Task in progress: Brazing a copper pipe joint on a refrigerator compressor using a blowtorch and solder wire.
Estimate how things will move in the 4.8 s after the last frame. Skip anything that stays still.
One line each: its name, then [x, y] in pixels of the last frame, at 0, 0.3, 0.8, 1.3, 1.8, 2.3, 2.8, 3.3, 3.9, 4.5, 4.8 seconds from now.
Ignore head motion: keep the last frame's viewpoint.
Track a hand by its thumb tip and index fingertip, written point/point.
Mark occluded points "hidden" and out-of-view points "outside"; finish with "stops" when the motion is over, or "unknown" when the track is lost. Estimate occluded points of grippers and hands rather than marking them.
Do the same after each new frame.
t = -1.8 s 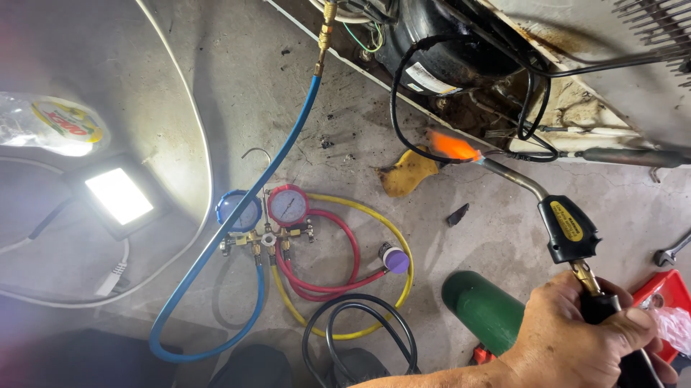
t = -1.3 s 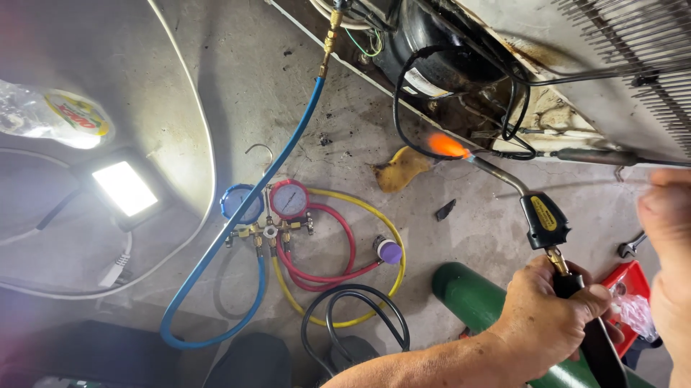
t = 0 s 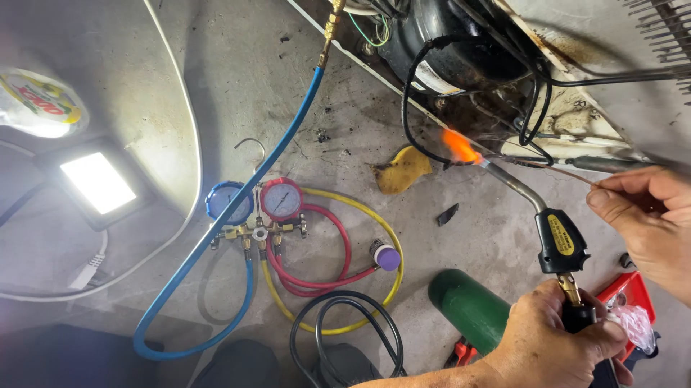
black blowtorch with yellow label: [559, 235] [565, 240] [547, 265] [560, 244] stops
thin copper brazing rod: [564, 172] [558, 172] [549, 174] [544, 174] [537, 175] stops
left hand: [628, 328]/[598, 314] [625, 340]/[602, 324] [599, 354]/[576, 304] [616, 347]/[600, 327] [608, 345]/[597, 326] [611, 351]/[607, 301] [615, 349]/[597, 330] [614, 351]/[600, 328] [613, 350]/[599, 331] [611, 348]/[600, 329] [611, 348]/[603, 319]
right hand: [593, 192]/[600, 186] [590, 196]/[594, 191] [577, 198]/[581, 193] [573, 195]/[579, 190] [561, 196]/[566, 190] [557, 198]/[559, 186] [561, 200]/[565, 192] [560, 194]/[563, 190] stops

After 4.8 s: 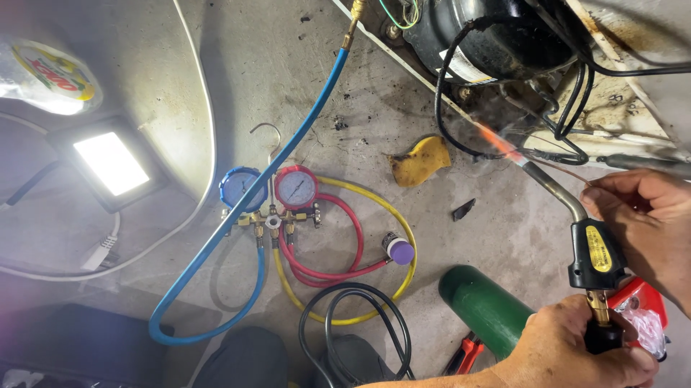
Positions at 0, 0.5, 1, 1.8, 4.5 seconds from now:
black blowtorch with yellow label: [596, 248] [594, 247] [592, 246] [590, 244] [584, 240]
thin copper brazing rod: [560, 169] [561, 168] [561, 167] [559, 166] [577, 155]
left hand: [646, 358]/[634, 326] [645, 358]/[631, 329] [641, 356]/[630, 327] [638, 349]/[625, 335] [646, 343]/[642, 281]
right hand: [587, 193]/[592, 191] [587, 191]/[591, 187] [587, 194]/[594, 187] [585, 190]/[590, 186] [643, 168]/[645, 151]

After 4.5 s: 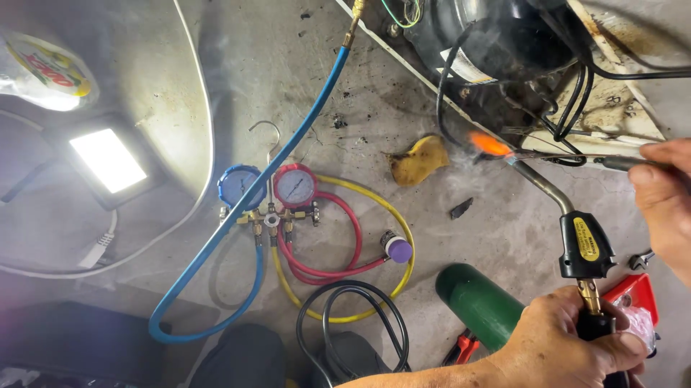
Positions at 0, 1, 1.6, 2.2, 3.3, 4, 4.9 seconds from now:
black blowtorch with yellow label: [584, 239] [580, 239] [576, 239] [575, 238] [569, 239] [569, 240] [577, 243]
thin copper brazing rod: [578, 155] [557, 157] [553, 157] [552, 156] [544, 155] stops
left hand: [644, 341]/[641, 280] [633, 340]/[631, 273] [629, 341]/[626, 272] [627, 339]/[628, 276] [620, 340]/[608, 322] [619, 341]/[603, 329] [623, 347]/[619, 314]
right hand: [642, 168]/[645, 152] [600, 151]/[625, 189] [599, 149]/[619, 188] [595, 151]/[618, 188] [581, 147]/[583, 164] [585, 147]/[589, 171] [582, 146]/[580, 153]

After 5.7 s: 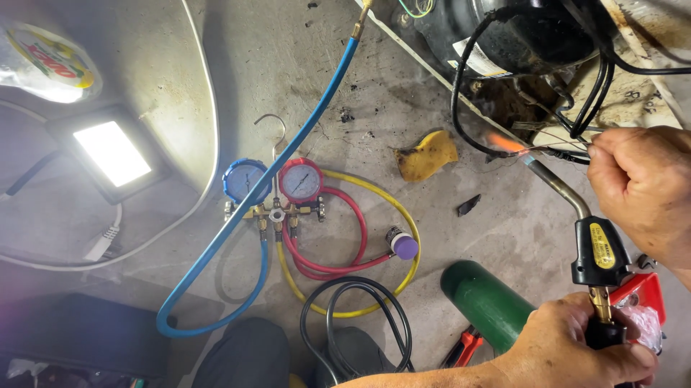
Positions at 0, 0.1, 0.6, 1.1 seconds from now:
left hand: [649, 359]/[634, 335] [649, 358]/[636, 333] [646, 352]/[642, 322] [645, 352]/[644, 295]
right hand: [610, 135]/[599, 155] [613, 135]/[601, 157] [616, 136]/[604, 161] [613, 138]/[615, 129]

